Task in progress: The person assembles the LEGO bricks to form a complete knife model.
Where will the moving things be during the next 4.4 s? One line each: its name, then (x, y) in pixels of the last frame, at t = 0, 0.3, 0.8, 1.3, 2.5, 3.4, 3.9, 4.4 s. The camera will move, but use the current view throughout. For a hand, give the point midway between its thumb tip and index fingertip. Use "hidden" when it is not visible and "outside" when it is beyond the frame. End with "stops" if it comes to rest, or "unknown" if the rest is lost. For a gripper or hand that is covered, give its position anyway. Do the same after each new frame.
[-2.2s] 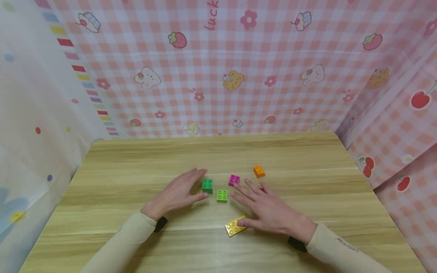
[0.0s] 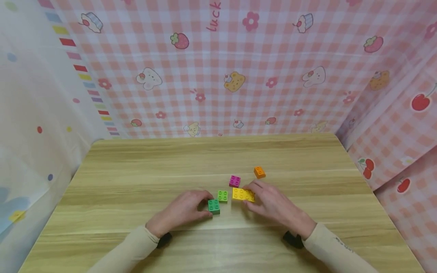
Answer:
dark green square brick: (214, 206) (220, 209) (221, 214) (219, 215) (221, 220) (222, 219) stops
long yellow plate brick: (244, 195) (242, 197) (228, 205) (221, 206) (222, 212) stops
lime green square brick: (223, 196) (223, 196) (223, 196) (223, 196) (223, 196) (223, 196) (222, 195) (229, 190)
right hand: (241, 194) (240, 196) (227, 203) (220, 205) (221, 211) (220, 192) (219, 192) (225, 187)

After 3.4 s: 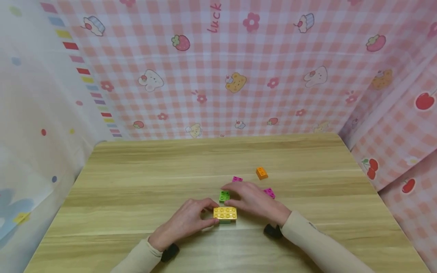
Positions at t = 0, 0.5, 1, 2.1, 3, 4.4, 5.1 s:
lime green square brick: (225, 196) (225, 196) (231, 191) (233, 200) (230, 209) stops
right hand: (222, 193) (221, 193) (227, 188) (230, 197) (227, 205) (227, 202) (242, 189)

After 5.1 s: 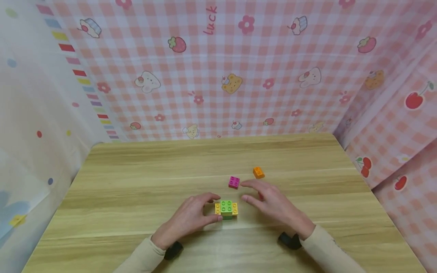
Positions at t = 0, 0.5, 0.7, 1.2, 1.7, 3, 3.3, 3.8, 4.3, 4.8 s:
magenta square brick: (265, 193) (265, 193) (265, 193) (265, 194) (265, 195) (253, 190) (247, 192) (240, 198) (233, 201) (227, 204)
right hand: (239, 188) (253, 186) (258, 189) (260, 190) (261, 192) (250, 188) (245, 189) (238, 196) (231, 198) (226, 202)

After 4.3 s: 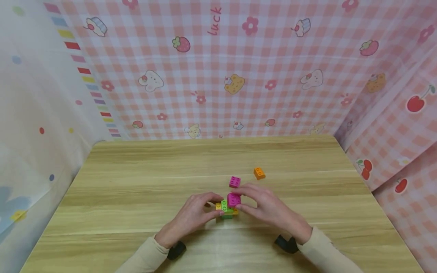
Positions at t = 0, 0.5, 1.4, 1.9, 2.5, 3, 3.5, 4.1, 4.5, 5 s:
magenta square brick: (234, 200) (228, 203) stops
right hand: (232, 198) (227, 201) (225, 202) (224, 203) (230, 190) (232, 180) (230, 180) (231, 180) (233, 180) (234, 182)

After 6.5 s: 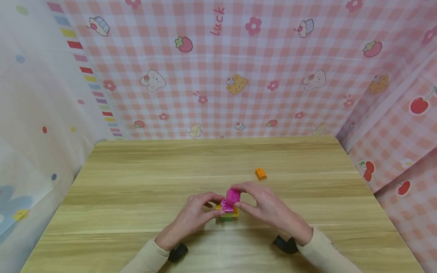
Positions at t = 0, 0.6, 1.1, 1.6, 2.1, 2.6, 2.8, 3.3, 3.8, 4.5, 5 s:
magenta square brick: (233, 197) (229, 202) stops
right hand: (231, 194) (226, 200) (224, 202) (224, 203) (225, 202) (237, 187) (247, 179) (255, 170) stops

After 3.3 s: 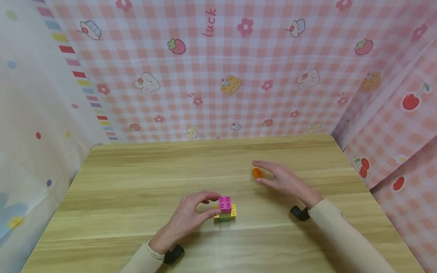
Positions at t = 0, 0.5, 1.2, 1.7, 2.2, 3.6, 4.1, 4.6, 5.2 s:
small orange brick: (257, 173) (257, 172) (256, 174) (254, 175) (250, 177) (235, 190) (228, 196) (225, 198) (224, 199)
right hand: (252, 170) (253, 170) (253, 171) (252, 172) (248, 175) (233, 189) (226, 194) (223, 197) (221, 198)

